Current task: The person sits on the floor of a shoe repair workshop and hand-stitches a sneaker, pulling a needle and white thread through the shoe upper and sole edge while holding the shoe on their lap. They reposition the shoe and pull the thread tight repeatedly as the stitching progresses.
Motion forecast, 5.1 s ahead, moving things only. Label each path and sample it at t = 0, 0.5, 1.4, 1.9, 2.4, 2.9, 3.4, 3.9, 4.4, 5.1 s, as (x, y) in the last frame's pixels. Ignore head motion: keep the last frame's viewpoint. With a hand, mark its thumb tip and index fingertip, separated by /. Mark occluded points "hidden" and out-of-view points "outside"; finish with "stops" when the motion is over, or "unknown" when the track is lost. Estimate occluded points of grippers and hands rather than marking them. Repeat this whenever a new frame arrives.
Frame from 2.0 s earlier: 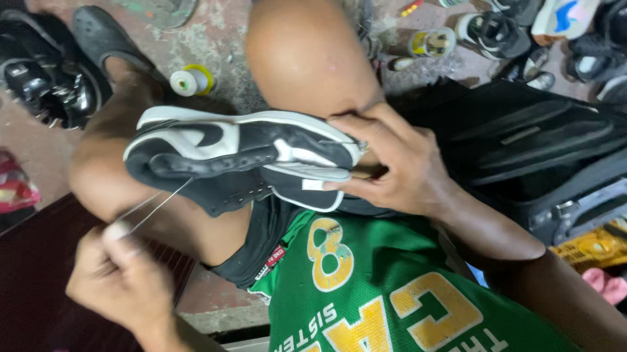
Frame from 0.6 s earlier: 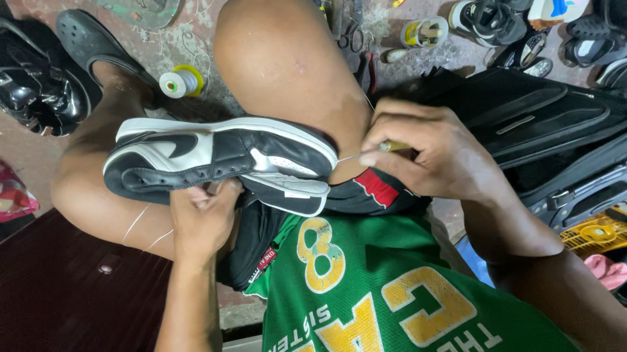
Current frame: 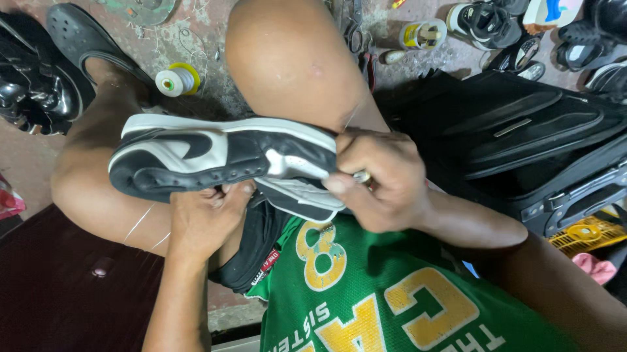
black and white sneaker: (227, 161) (201, 155) (239, 167) (229, 174) (216, 180) (209, 169) (206, 161) (226, 159) (219, 157) (227, 156)
stitching awl with yellowish handle: (362, 177) (319, 150) (406, 128) (364, 160) (385, 205) (387, 207) hidden hidden hidden (400, 129)
white thread: (147, 227) (140, 225) (150, 230) (149, 239) (149, 239) (149, 239) (149, 239) (149, 239) (149, 239) (197, 224)
left hand: (246, 180)/(246, 170) (227, 164)/(220, 169) (286, 196)/(282, 167) (268, 197)/(248, 145) (273, 202)/(254, 159) (270, 199)/(253, 156) (287, 187)/(271, 158) (308, 177)/(301, 158) (316, 178)/(307, 154) (112, 277)/(107, 284)
right hand: (332, 169)/(354, 169) (292, 134)/(316, 142) (430, 102)/(391, 121) (392, 175)/(375, 159) (356, 200)/(331, 187) (354, 203)/(326, 190) (363, 190)/(340, 172) (377, 170)/(350, 148) (366, 172)/(359, 155) (377, 135)/(373, 128)

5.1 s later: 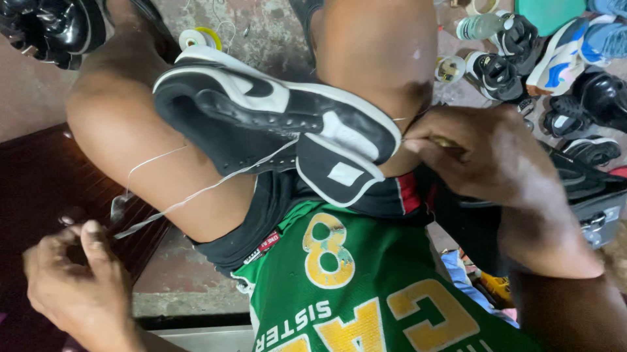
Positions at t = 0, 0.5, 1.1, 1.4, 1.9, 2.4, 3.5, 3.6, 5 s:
black and white sneaker: (276, 122) (276, 122) (291, 137) (280, 133) (280, 138) (286, 142) (271, 141) (272, 142) (328, 142)
stitching awl with yellowish handle: (441, 143) (469, 125) (477, 158) hidden hidden hidden (445, 148) (465, 141) (531, 65)
white thread: (201, 193) (252, 184) (166, 188) (148, 184) (140, 184) (143, 181) (165, 172) (163, 171) (439, 140)
left hand: (96, 228)/(87, 235) (214, 213)/(202, 210) (295, 149)/(291, 143) (299, 156)/(300, 147) (301, 159)/(305, 149) (304, 166)/(310, 152) (282, 168)/(277, 161) (283, 167)/(280, 159) (378, 163)/(384, 136)
right hand: (416, 144)/(415, 137) (443, 135)/(438, 122) (439, 157)/(432, 142) (420, 168)/(425, 156) (412, 161)/(423, 158) (415, 167)/(432, 168) (417, 169)/(475, 150) (423, 170)/(495, 146) (525, 82)/(532, 75)

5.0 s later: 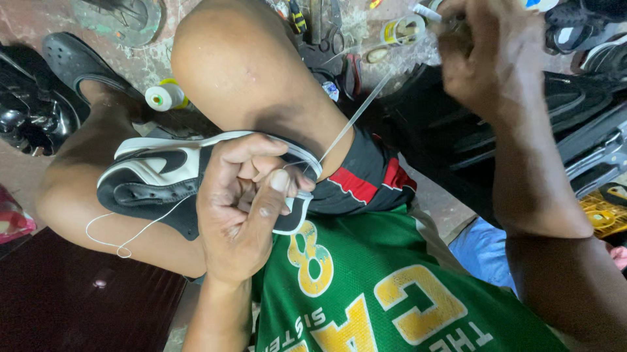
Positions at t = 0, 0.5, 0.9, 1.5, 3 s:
black and white sneaker: (201, 176) (201, 176) (192, 184) (189, 184) (215, 172)
stitching awl with yellowish handle: (431, 15) (400, 149) (375, 138) (370, 156) hidden
white thread: (348, 127) (340, 163) (330, 170) (331, 169) (167, 208)
left hand: (279, 174)/(273, 147) (306, 176)/(303, 126) (352, 197)/(307, 96) (346, 186)/(294, 91) (161, 237)/(126, 231)
right hand: (433, 33)/(436, 25) (364, 169)/(363, 167) (357, 131)/(358, 128) (381, 157)/(367, 142) (318, 162)/(322, 108)

